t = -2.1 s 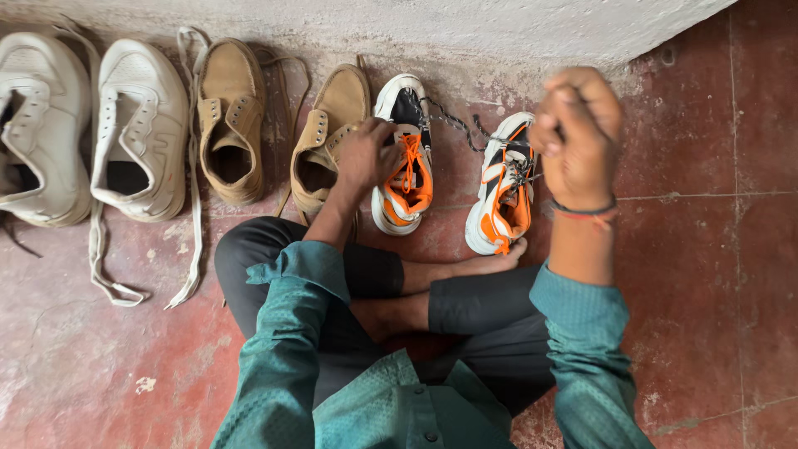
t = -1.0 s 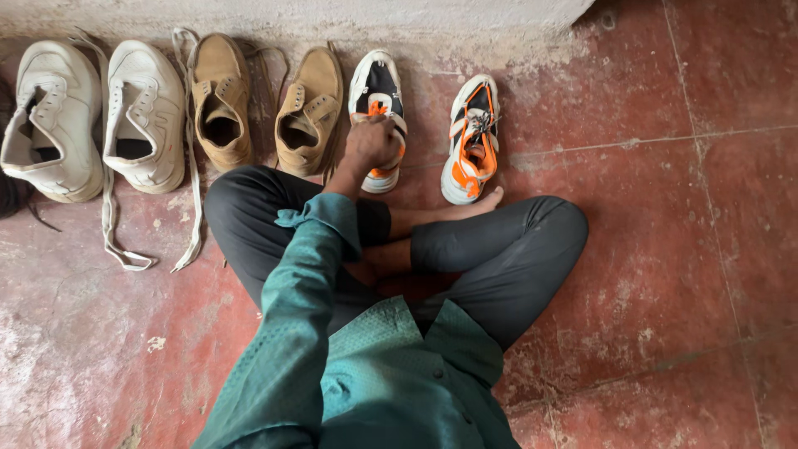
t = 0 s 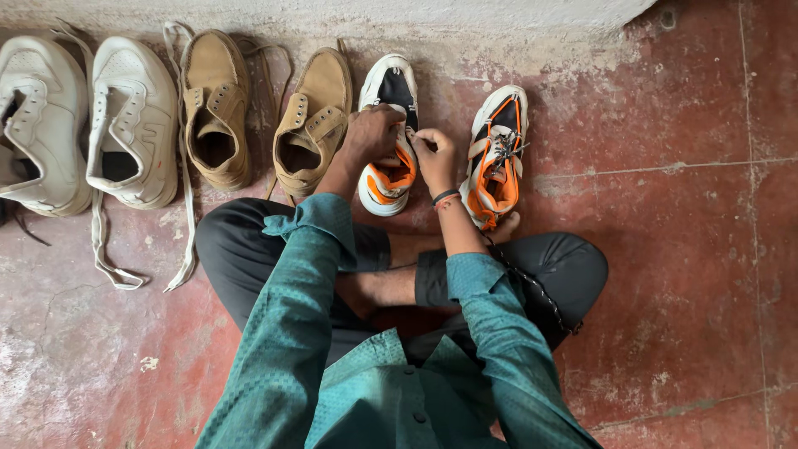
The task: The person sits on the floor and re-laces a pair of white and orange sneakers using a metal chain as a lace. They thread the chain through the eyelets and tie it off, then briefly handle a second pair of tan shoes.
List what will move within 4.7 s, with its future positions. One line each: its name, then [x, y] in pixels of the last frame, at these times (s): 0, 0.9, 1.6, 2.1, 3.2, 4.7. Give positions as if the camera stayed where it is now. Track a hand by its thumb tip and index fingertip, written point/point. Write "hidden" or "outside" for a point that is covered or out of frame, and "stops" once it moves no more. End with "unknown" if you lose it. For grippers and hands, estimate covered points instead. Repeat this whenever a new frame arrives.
black and white chain-like lace: [514, 268] [505, 264] [501, 258] [501, 251] [514, 267] [433, 169]
left hand: [396, 125]/[403, 119] [401, 129]/[403, 126] [400, 129]/[402, 126] [401, 128]/[400, 128] [398, 132]/[407, 133] [442, 66]/[442, 56]
right hand: [415, 137]/[415, 135] [414, 132]/[414, 134] [411, 132]/[411, 131] [409, 138]/[407, 134] [405, 141]/[409, 144] [451, 75]/[445, 74]

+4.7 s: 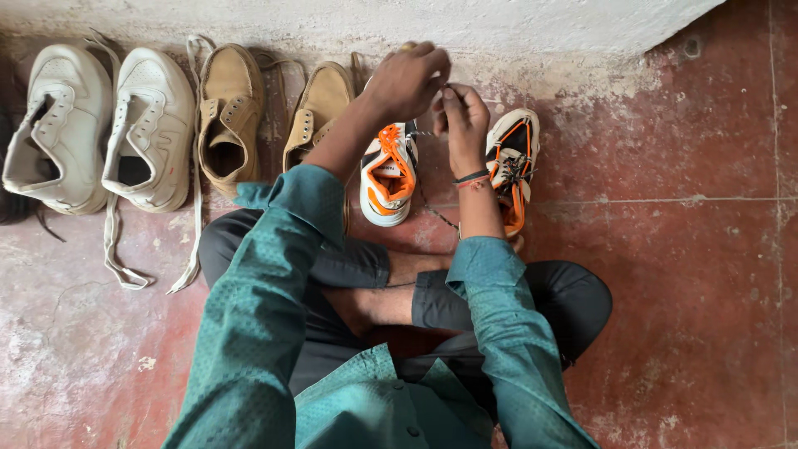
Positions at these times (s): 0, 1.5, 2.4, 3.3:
black and white chain-like lace: [426, 187] [400, 140] [401, 148] [406, 158]
left hand: [437, 85]/[438, 75] [392, 116]/[392, 116] [392, 110]/[396, 108] [404, 111]/[390, 114]
right hand: [447, 94]/[442, 92] [403, 122]/[404, 122] stops

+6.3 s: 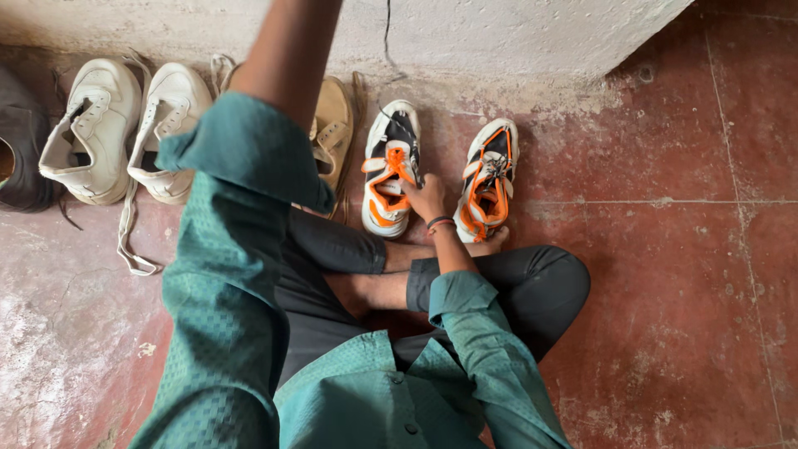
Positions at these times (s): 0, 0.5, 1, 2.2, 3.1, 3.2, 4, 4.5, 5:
white, black and orange sneaker: [391, 168] [383, 154] [383, 154] [384, 154] [384, 163] stops
black and white chain-like lace: hidden [380, 58] hidden [409, 151] [407, 157] stops
right hand: [401, 181]/[420, 189] [445, 148]/[444, 167] [571, 150]/[572, 131] [401, 103]/[399, 99] [396, 114]/[394, 108] stops

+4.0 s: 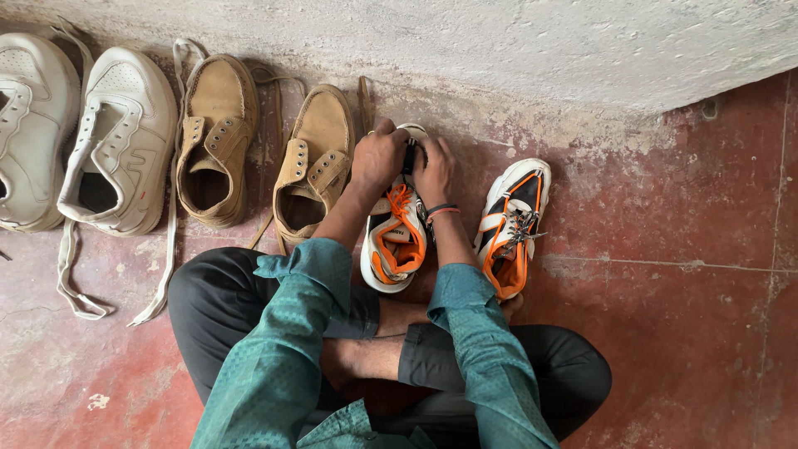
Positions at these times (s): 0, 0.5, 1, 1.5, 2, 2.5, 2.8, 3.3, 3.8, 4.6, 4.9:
white, black and orange sneaker: [395, 208] [395, 209] [397, 210] [394, 209] [394, 209] [394, 209] [394, 209] [394, 209] [418, 208] [420, 212] [418, 216]
black and white chain-like lace: [423, 210] [423, 210] [423, 213] [413, 227] [251, 268] [361, 262] [427, 352] [435, 317] [464, 327] [469, 324] [453, 242]
left hand: [403, 143]/[404, 139] [402, 143]/[403, 142] [387, 127]/[386, 125] [134, 99]/[138, 100] outside/[16, 287] [94, 293]/[102, 299] [275, 370]/[273, 366] [414, 258]/[408, 226] [429, 240]/[413, 205] [414, 217]/[414, 192] [406, 207]/[404, 189]
right hand: [420, 148]/[421, 142] [417, 148]/[418, 142] [422, 149]/[418, 142] [447, 166]/[451, 146] [436, 215]/[435, 215] [533, 256]/[532, 250] [578, 296]/[576, 284] [455, 271]/[446, 260] outside outside/[581, 446] [458, 174]/[454, 176]

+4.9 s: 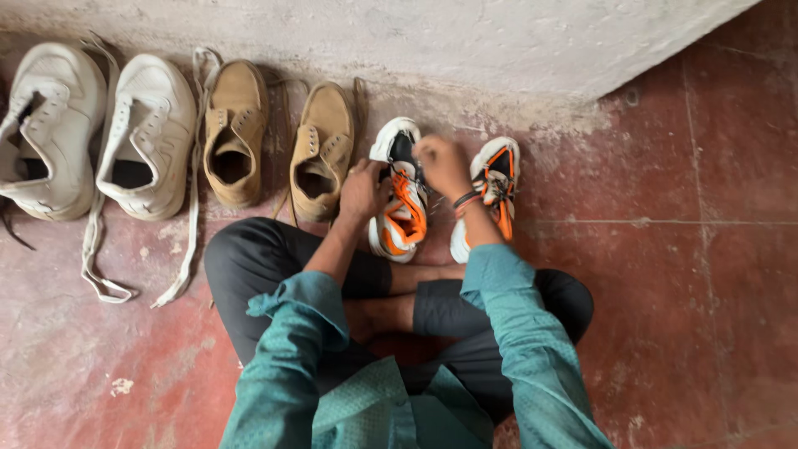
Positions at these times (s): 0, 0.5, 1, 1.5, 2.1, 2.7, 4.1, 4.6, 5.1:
white, black and orange sneaker: [398, 190] [400, 184] [399, 186] [399, 188] [401, 189] [398, 187] [393, 200] stops
black and white chain-like lace: [433, 200] [455, 186] [454, 165] [456, 162] [456, 165] [455, 166] [412, 171] [371, 281] [447, 429]
left hand: [388, 180]/[384, 165] [388, 183]/[388, 154] [386, 182]/[381, 157] [386, 183]/[382, 158] [387, 182]/[382, 160] [386, 178]/[381, 159] [369, 204]/[367, 203] [345, 333]/[345, 331] outside
right hand: [430, 141]/[427, 144] [585, 97]/[581, 99] [404, 153]/[403, 152] [400, 155]/[398, 154] [398, 158]/[395, 156] [396, 156]/[393, 154] [424, 168]/[416, 152] [433, 204]/[431, 186] [432, 221]/[433, 225]

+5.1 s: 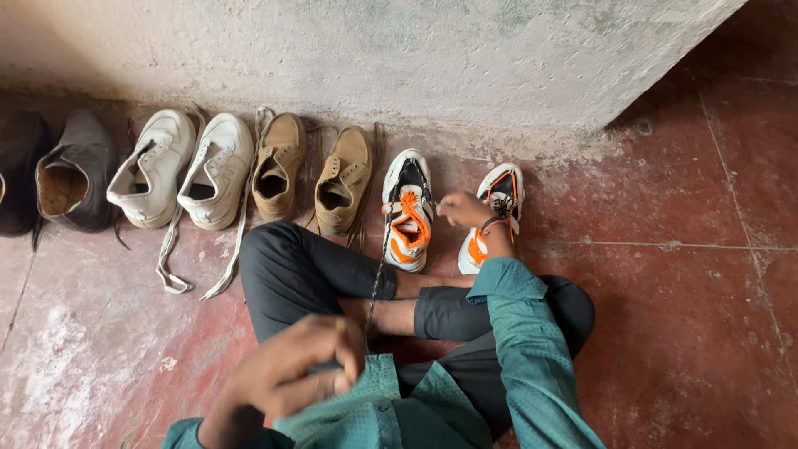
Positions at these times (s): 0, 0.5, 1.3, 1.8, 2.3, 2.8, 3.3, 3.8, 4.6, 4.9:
black and white chain-like lace: [379, 268] [360, 258] [424, 167] [529, 172] [508, 177] [496, 183] [427, 179] stops
left hand: [345, 385]/[344, 380] [327, 359]/[327, 351] [401, 168]/[404, 151] [395, 198]/[393, 184] [401, 204]/[401, 188] [396, 197]/[392, 187] stops
right hand: [438, 208]/[441, 215] [475, 173]/[472, 183] [444, 151]/[435, 149] [662, 116]/[659, 123] [606, 127]/[612, 123] [599, 135]/[604, 129] [447, 161]/[444, 160] [417, 195]/[422, 192] [434, 206]/[436, 212] [434, 209]/[439, 213]

